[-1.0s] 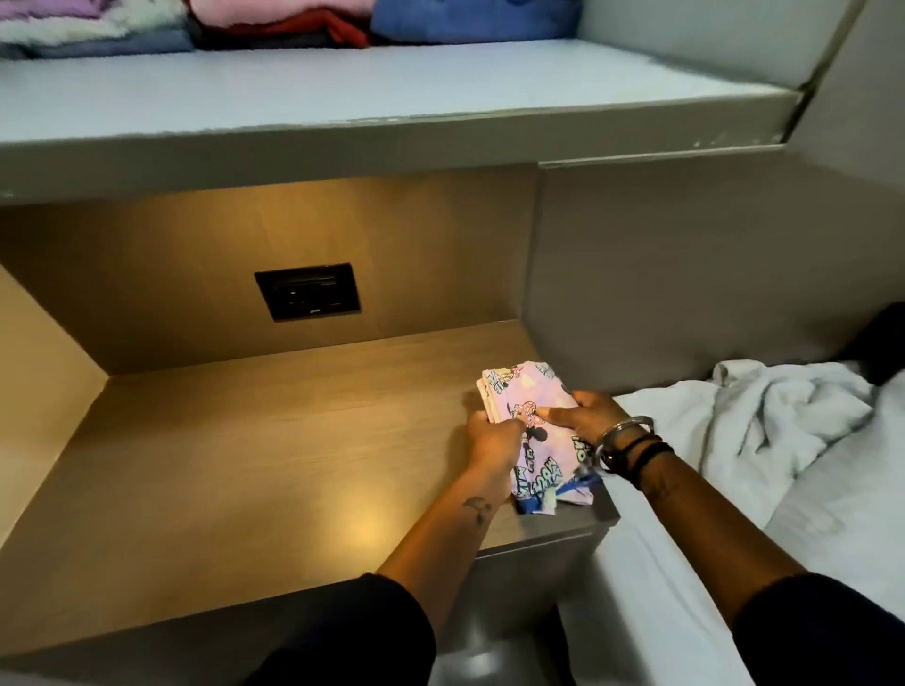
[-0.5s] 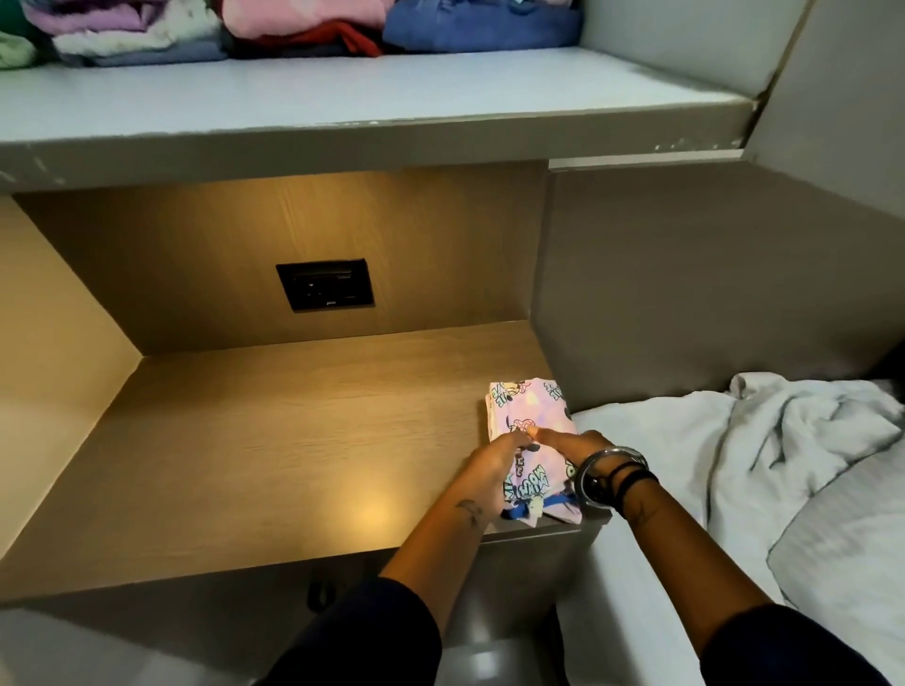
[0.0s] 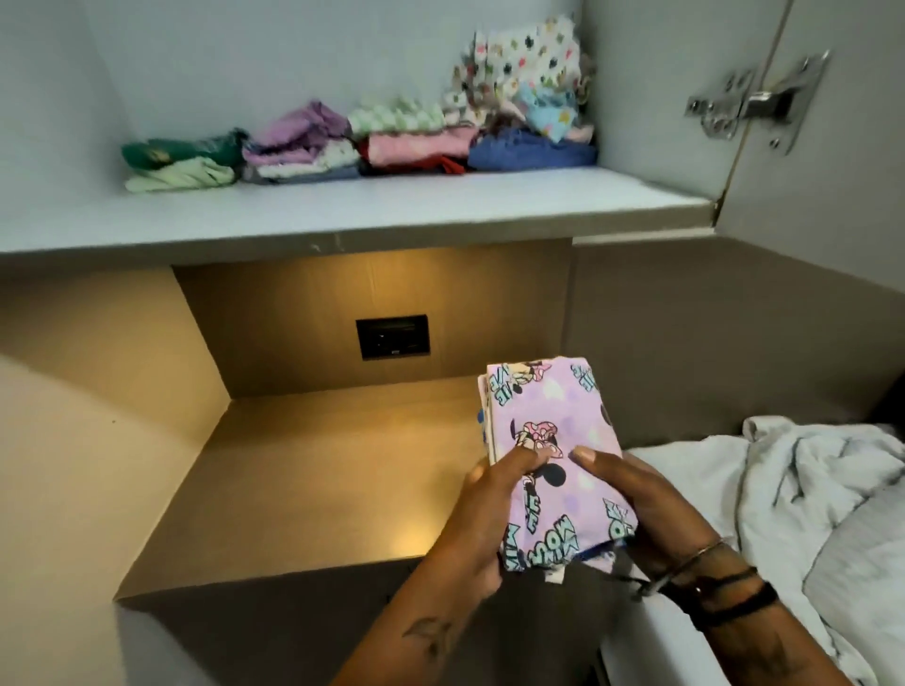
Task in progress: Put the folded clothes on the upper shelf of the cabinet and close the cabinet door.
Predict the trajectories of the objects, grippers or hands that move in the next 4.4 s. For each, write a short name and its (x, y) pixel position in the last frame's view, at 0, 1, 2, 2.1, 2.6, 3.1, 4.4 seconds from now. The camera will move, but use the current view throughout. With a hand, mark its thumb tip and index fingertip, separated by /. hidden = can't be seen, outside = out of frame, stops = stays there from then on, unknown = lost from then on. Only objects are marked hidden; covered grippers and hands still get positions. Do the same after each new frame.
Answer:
folded pink cartoon-print clothes: (554, 460) (572, 130) hidden hidden hidden (593, 106) (593, 106)
left hand: (558, 456)/(551, 447) (551, 121)/(549, 143) unknown
right hand: (570, 455)/(549, 447) (594, 116)/(596, 113) unknown

